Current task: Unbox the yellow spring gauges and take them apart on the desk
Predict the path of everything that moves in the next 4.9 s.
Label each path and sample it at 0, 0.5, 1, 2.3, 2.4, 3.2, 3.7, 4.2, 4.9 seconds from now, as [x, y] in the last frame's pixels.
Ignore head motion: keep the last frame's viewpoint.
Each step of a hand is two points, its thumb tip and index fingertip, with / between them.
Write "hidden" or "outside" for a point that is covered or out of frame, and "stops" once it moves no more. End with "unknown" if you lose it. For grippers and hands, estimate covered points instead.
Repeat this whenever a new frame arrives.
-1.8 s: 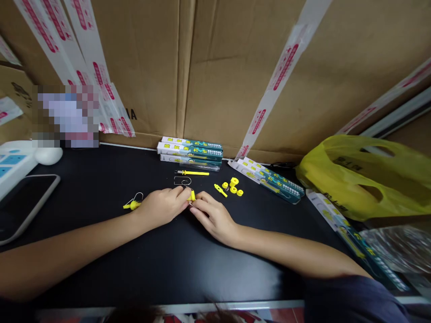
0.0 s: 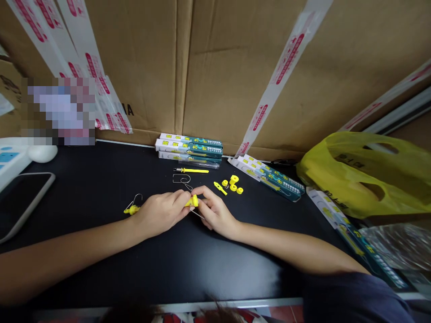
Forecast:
yellow gauge rod with spring: [136, 209] [137, 210] [134, 212] [140, 204] [141, 205] [139, 202] stops
metal wire loop handle: [198, 214] [199, 215] [199, 212] [192, 181] stops
yellow round end cap: [194, 201] [195, 202] [192, 201] [192, 206] [193, 206] [193, 203] [199, 197] [202, 196] [200, 204]
left hand: [188, 204]/[186, 203] [189, 205]/[186, 204] [188, 202]/[185, 203] [187, 209]/[191, 202] [187, 208]/[191, 201] [186, 206]/[192, 198] [185, 204]/[192, 196] [186, 205]/[191, 200] [183, 203]/[190, 194]
right hand: [196, 200]/[192, 198] [195, 202]/[192, 200] [195, 199]/[191, 200] [197, 185]/[193, 171] [198, 184]/[193, 174] [195, 210]/[198, 200] [201, 198]/[206, 195] [204, 189]/[204, 189] [196, 208]/[197, 204]

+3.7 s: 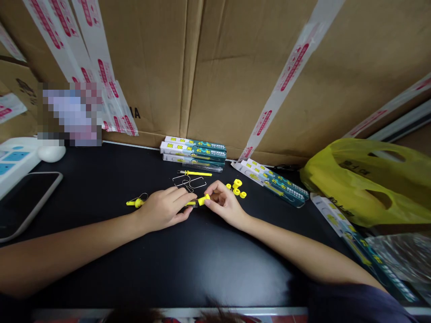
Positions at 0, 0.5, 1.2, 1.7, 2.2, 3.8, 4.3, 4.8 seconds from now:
clear plastic gauge tube: [191, 204] [192, 206] [189, 203] [189, 203] [189, 202] [173, 201] stops
flat yellow plastic adjuster: [191, 204] [192, 206] [188, 203] [189, 203] [189, 202] [180, 202] stops
right hand: [205, 201]/[209, 198] [208, 192]/[208, 192] [200, 211]/[200, 207] [207, 188]/[213, 198] [199, 206]/[206, 204] [202, 201]/[203, 203] [204, 196]/[205, 199] [206, 198]/[206, 196]

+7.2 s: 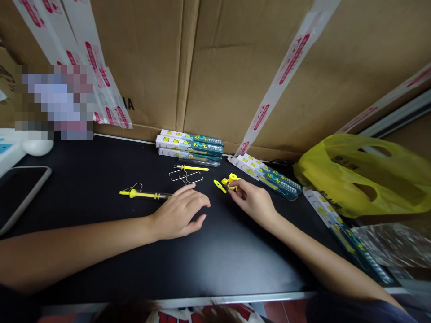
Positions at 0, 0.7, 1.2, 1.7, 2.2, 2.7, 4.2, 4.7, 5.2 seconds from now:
yellow gauge rod with spring: [143, 195] [133, 193] [135, 195] [173, 197] [173, 197] [171, 199] [174, 200] stops
clear plastic gauge tube: [164, 196] [180, 198] [187, 204] [195, 198] [196, 195] [196, 198] [197, 164] [201, 166] [201, 166]
flat yellow plastic adjuster: [178, 197] [179, 198] [187, 204] [197, 198] [196, 196] [196, 198] [184, 198] [185, 203] [192, 202]
metal wire hook: [137, 187] [137, 185] [143, 184] hidden hidden hidden hidden [157, 186] [150, 187]
left hand: [203, 214]/[209, 209] [183, 198]/[188, 187] [180, 206]/[183, 200] [178, 201]/[177, 197] [179, 202]/[181, 193] [179, 203]/[180, 192] [179, 202]/[180, 199] [178, 205]/[185, 202] [180, 203]/[185, 199]
right hand: [230, 193]/[229, 190] [231, 192]/[229, 188] [199, 215]/[198, 198] [203, 204]/[203, 200] [206, 200]/[206, 198] [203, 203]/[203, 195] [211, 170]/[212, 166] [191, 209]/[185, 201] [199, 203]/[192, 197]

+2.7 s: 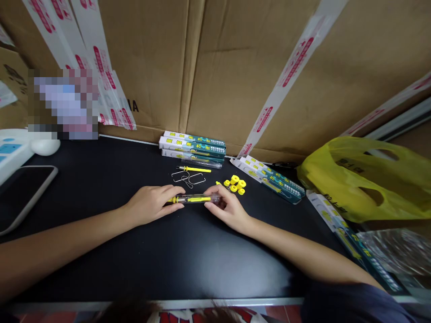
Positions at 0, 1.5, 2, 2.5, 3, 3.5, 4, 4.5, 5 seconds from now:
yellow gauge rod with spring: [174, 200] [176, 201] [178, 204] [177, 202] [180, 202] [180, 202] [183, 204] [163, 201] [141, 199]
clear plastic gauge tube: [199, 199] [199, 165] [204, 168] stops
flat yellow plastic adjuster: [199, 199] [186, 199] [187, 204] [194, 203] [195, 203] [196, 203] [193, 204] [193, 207] [194, 209]
left hand: [181, 204]/[183, 193] [181, 203]/[182, 200] [180, 206]/[187, 203] [182, 204]/[187, 200] [183, 204]/[186, 202] [184, 204]/[184, 202] [183, 205]/[187, 201] [183, 207]/[187, 205] [183, 208]/[184, 207]
right hand: [205, 204]/[205, 197] [213, 171]/[215, 167] [193, 210]/[188, 202] [201, 204]/[194, 198] [197, 206]/[195, 204] [195, 206]/[193, 204] [196, 204]/[193, 205] [196, 204]/[195, 210] [193, 213]/[191, 205]

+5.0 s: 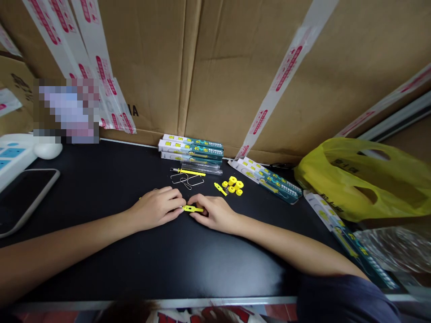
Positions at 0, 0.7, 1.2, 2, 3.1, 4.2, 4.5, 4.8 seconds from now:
yellow gauge rod with spring: [141, 199] [140, 199] [139, 199] hidden [185, 215] [187, 203] [183, 198] [181, 200]
flat yellow plastic adjuster: [193, 209] [193, 210] [189, 209] [202, 191] [215, 189] stops
left hand: [182, 209]/[183, 208] [181, 209]/[182, 209] [180, 209]/[180, 210] [181, 209]/[183, 207] [183, 240]/[183, 243] [182, 208]/[191, 199] [174, 203]/[184, 196] [172, 203]/[178, 201]
right hand: [192, 214]/[189, 206] [191, 214]/[191, 211] [191, 212]/[196, 214] [204, 192]/[206, 199] [196, 210]/[186, 189] [195, 206]/[189, 198] [198, 203]/[192, 193] [199, 198]/[196, 193]

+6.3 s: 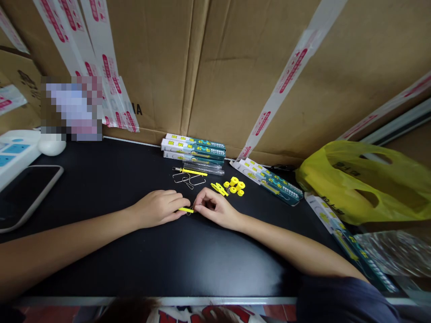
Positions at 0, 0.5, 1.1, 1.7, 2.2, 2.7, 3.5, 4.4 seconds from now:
metal wire hook: [193, 210] [195, 204] [192, 207] [194, 209] [192, 218] [190, 211] [194, 201] [194, 200]
left hand: [184, 211]/[186, 208] [185, 209]/[185, 207] [184, 205]/[180, 205] [181, 204]/[183, 206] [186, 213]/[185, 207] [186, 210]/[192, 198] [186, 208]/[195, 193] [184, 206]/[191, 197]
right hand: [195, 209]/[198, 207] [199, 202]/[203, 200] [199, 216]/[193, 216] [195, 222]/[195, 221] [193, 220]/[192, 212] [192, 220]/[193, 205] [187, 215]/[192, 220] [189, 214]/[196, 221]

